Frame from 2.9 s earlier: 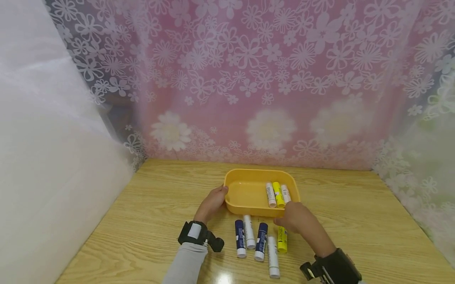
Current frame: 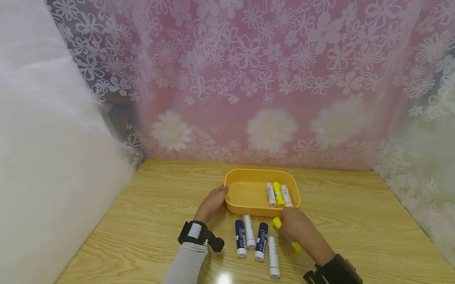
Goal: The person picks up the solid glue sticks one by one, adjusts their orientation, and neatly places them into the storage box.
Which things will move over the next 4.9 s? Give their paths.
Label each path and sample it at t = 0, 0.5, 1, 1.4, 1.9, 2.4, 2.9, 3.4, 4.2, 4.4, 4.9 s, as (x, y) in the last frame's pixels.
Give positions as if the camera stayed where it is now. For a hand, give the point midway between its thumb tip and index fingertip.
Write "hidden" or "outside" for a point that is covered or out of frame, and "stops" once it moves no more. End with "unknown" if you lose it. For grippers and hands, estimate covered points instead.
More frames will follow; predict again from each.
yellow glue stick: (287, 234) (285, 232) (282, 229) (279, 226) (274, 218) (271, 208) (269, 197) (265, 185) (265, 175) (265, 177) (266, 188)
right hand: (283, 229) (281, 228) (279, 226) (274, 222) (269, 215) (266, 204) (265, 191) (263, 181) (263, 172) (263, 174) (265, 181)

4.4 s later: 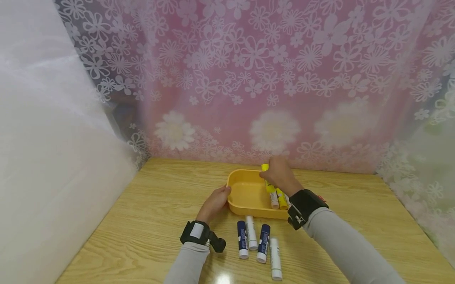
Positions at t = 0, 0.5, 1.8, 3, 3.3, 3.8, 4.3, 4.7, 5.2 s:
yellow glue stick: (268, 178) (269, 189) (268, 196) stops
right hand: (266, 175) (269, 183) (267, 191) stops

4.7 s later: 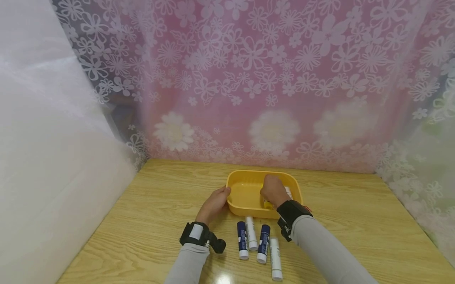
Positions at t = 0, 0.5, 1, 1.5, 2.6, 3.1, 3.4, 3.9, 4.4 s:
right hand: (268, 193) (268, 193) (268, 193) (268, 192) (278, 166) (292, 171) (298, 178) (300, 189) (300, 194)

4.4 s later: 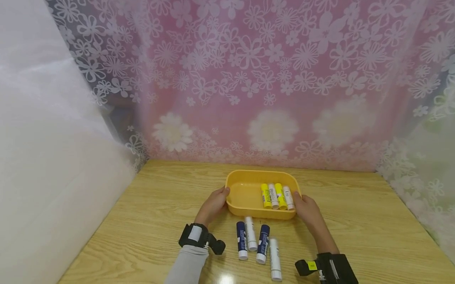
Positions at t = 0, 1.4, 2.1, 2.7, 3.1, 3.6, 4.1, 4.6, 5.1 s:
left hand: (233, 186) (233, 186) (233, 187) (233, 187) (233, 186) (233, 190) (229, 192) (232, 177) (243, 198)

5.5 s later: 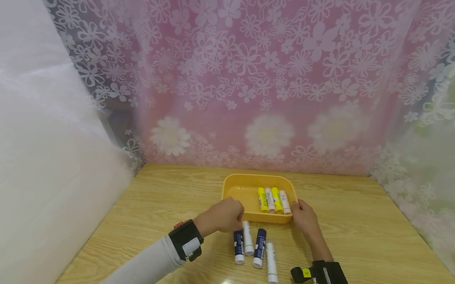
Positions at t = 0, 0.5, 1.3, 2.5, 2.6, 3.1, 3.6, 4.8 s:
dark blue glue stick with white base: (239, 245) (239, 245) (240, 245) (230, 237) (231, 237) (231, 236) (230, 236) (230, 226)
left hand: (240, 223) (242, 237) (243, 240) (237, 233) (237, 233) (238, 232) (238, 232) (237, 222)

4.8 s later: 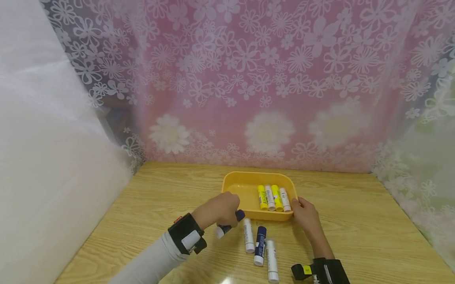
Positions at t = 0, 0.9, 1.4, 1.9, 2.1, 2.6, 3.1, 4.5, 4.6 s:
dark blue glue stick with white base: (230, 224) (244, 186) (257, 181) (258, 187) (256, 192) (258, 195) stops
left hand: (237, 220) (251, 186) (263, 178) (262, 186) (260, 189) (261, 192) stops

